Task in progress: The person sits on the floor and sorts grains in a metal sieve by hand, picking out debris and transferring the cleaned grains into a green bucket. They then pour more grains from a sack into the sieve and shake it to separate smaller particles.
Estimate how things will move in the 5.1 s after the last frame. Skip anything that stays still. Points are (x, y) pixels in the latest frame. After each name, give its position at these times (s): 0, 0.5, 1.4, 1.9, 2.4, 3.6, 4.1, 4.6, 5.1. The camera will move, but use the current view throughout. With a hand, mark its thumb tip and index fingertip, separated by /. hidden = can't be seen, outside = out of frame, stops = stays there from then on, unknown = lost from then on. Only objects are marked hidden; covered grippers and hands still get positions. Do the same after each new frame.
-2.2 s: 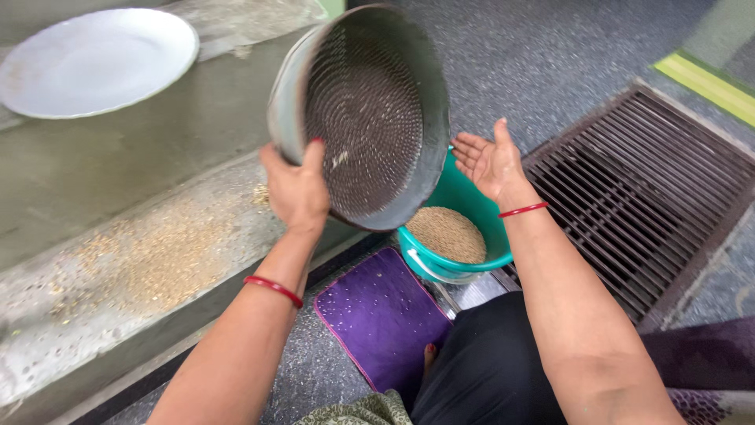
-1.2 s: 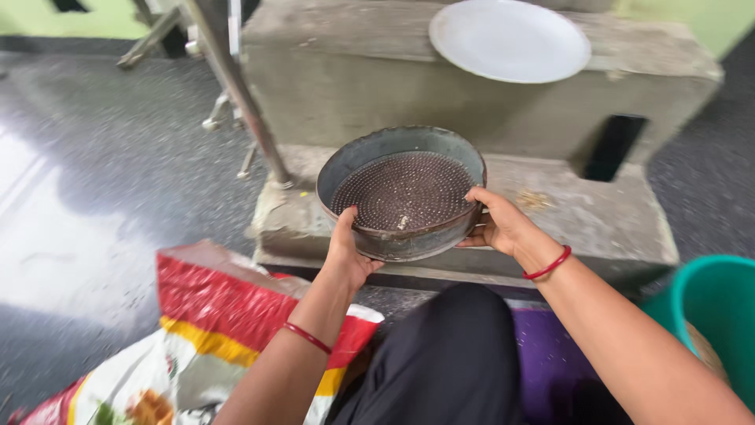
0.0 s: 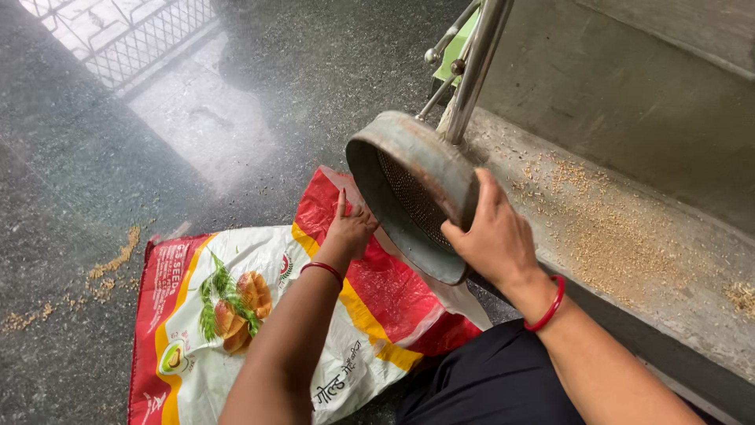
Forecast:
round metal sieve: (413, 195) (378, 249) (380, 248) (379, 244) (388, 232) (400, 237) (407, 258) (409, 257) (434, 235)
red and white grain sack: (289, 319) (279, 345) (274, 325) (264, 321) (264, 322) (274, 322) (266, 326) (271, 335) (271, 335)
batch of wheat grains: hidden hidden hidden hidden (391, 248) (390, 253) (377, 272) (370, 271) (388, 242)
left hand: (358, 244)/(375, 221) (291, 295)/(289, 303) (371, 262)/(370, 262) (345, 282)/(342, 280) (389, 247)/(384, 246) (369, 252)/(366, 249) (355, 244)/(364, 242) (294, 235)/(321, 242) (300, 191)/(349, 210)
right hand: (448, 224)/(487, 166) (397, 267)/(421, 210) (374, 281)/(413, 214) (381, 277)/(420, 215) (398, 267)/(438, 213) (418, 265)/(453, 211) (444, 260)/(457, 229) (483, 256)/(470, 235) (527, 238)/(501, 235)

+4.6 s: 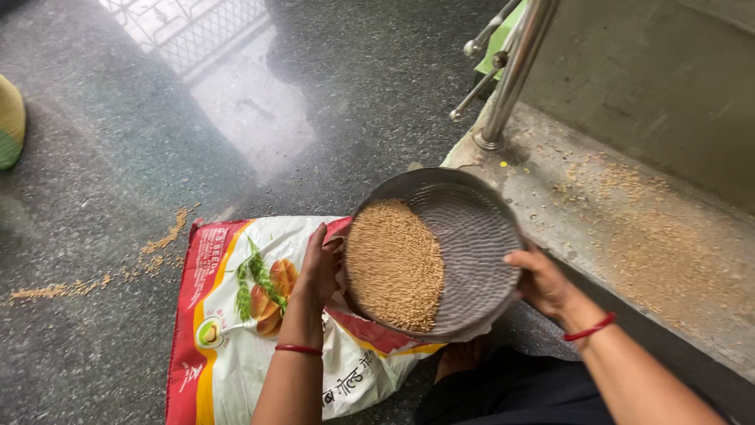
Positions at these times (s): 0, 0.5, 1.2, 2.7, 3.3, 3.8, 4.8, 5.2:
round metal sieve: (433, 254) (460, 234) (663, 265) (644, 276) (692, 268) (692, 266) (645, 232) (689, 251)
batch of wheat grains: (393, 264) (413, 237) (638, 235) (631, 239) (687, 224) (692, 269) (657, 244) (694, 261)
left hand: (324, 224)/(349, 233) (332, 181)/(377, 203) (644, 121)/(602, 152) (586, 253)/(559, 237) (613, 227)/(608, 224) (621, 170)/(610, 215) (590, 139)/(591, 191) (599, 139)/(604, 200)
right hand: (508, 259)/(497, 237) (556, 244)/(529, 239) (723, 330)/(700, 317) outside/(729, 284) outside outside outside outside

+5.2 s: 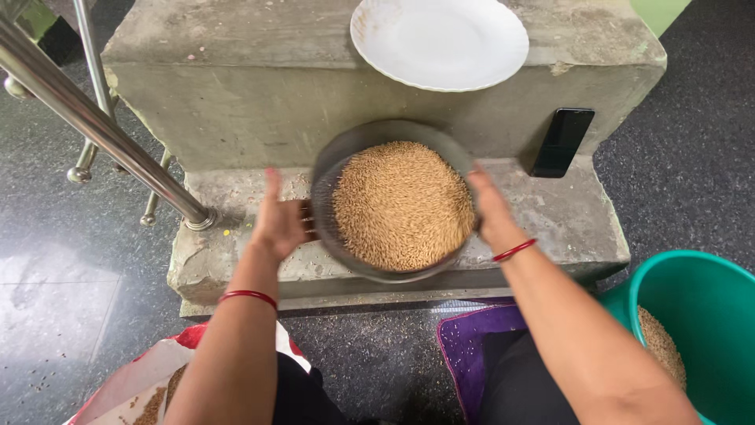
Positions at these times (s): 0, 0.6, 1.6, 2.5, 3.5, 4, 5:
round metal sieve: (394, 201) (356, 204) (349, 210) (364, 210) (357, 209) (357, 206) (367, 207)
batch of wheat grains: (401, 205) (368, 211) (360, 217) (379, 214) (376, 210) (367, 210) (370, 214)
left hand: (267, 169)/(324, 201) (250, 173)/(303, 193) (249, 175)/(292, 193) (261, 175)/(306, 192) (248, 174)/(302, 200) (252, 170)/(305, 195) (255, 176)/(304, 195)
right hand: (469, 173)/(467, 160) (438, 191)/(442, 162) (428, 200)/(431, 175) (449, 182)/(451, 168) (443, 184)/(441, 171) (451, 178)/(447, 167) (453, 188)/(455, 167)

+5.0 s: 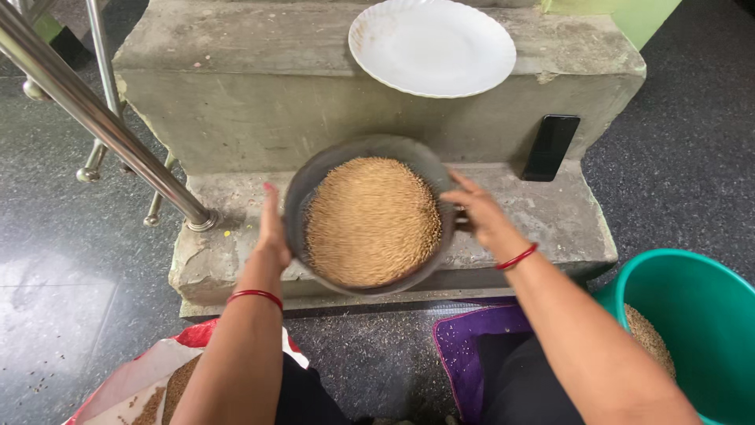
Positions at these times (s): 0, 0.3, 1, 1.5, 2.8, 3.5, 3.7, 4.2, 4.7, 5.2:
round metal sieve: (369, 214) (391, 203) (384, 216) (372, 222) (396, 213) (372, 215) (436, 214) (437, 217) (438, 213) (441, 211)
batch of wheat grains: (372, 221) (408, 206) (369, 223) (364, 232) (408, 216) (367, 222) (423, 216) (420, 220) stops
left hand: (263, 183)/(309, 202) (260, 169)/(315, 197) (281, 185)/(314, 210) (267, 191)/(288, 204) (273, 181)/(315, 218) (266, 183)/(311, 198) (315, 186)/(349, 223) (325, 190)/(335, 216) (326, 186)/(354, 224) (328, 182)/(362, 214)
right hand: (452, 196)/(454, 176) (468, 172)/(454, 172) (464, 195)/(463, 173) (456, 195)/(454, 180) (469, 171)/(458, 164) (453, 195)/(451, 180) (507, 172)/(486, 174) (507, 176)/(494, 166) (509, 174)/(492, 165) (513, 170)/(500, 160)

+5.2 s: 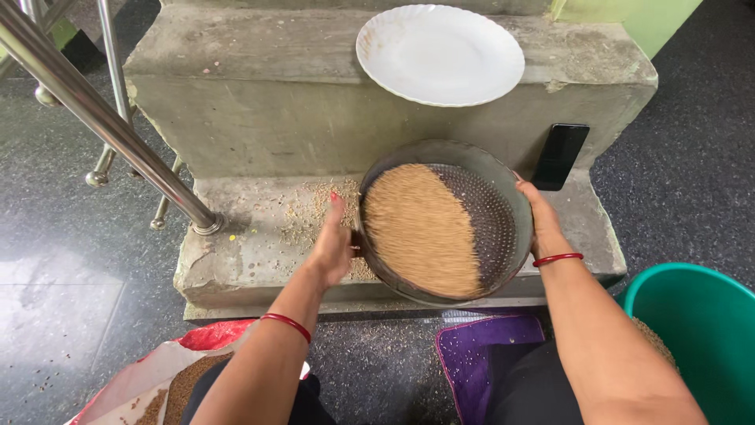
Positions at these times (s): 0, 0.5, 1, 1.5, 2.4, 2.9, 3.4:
round metal sieve: (445, 222) (439, 220) (434, 227) (440, 229) (404, 221) (377, 232) (395, 231)
batch of wheat grains: (420, 230) (413, 228) (415, 231) (419, 233) (386, 229) (373, 235) (390, 236)
left hand: (331, 193)/(365, 224) (321, 194)/(355, 224) (320, 195)/(348, 227) (332, 197)/(345, 227) (309, 196)/(328, 209) (292, 198)/(318, 208) (303, 183)/(310, 216)
right hand: (518, 182)/(505, 171) (504, 179)/(492, 173) (501, 174)/(481, 177) (510, 176)/(489, 180) (485, 193)/(483, 177) (450, 198)/(447, 188) (452, 199)/(451, 195)

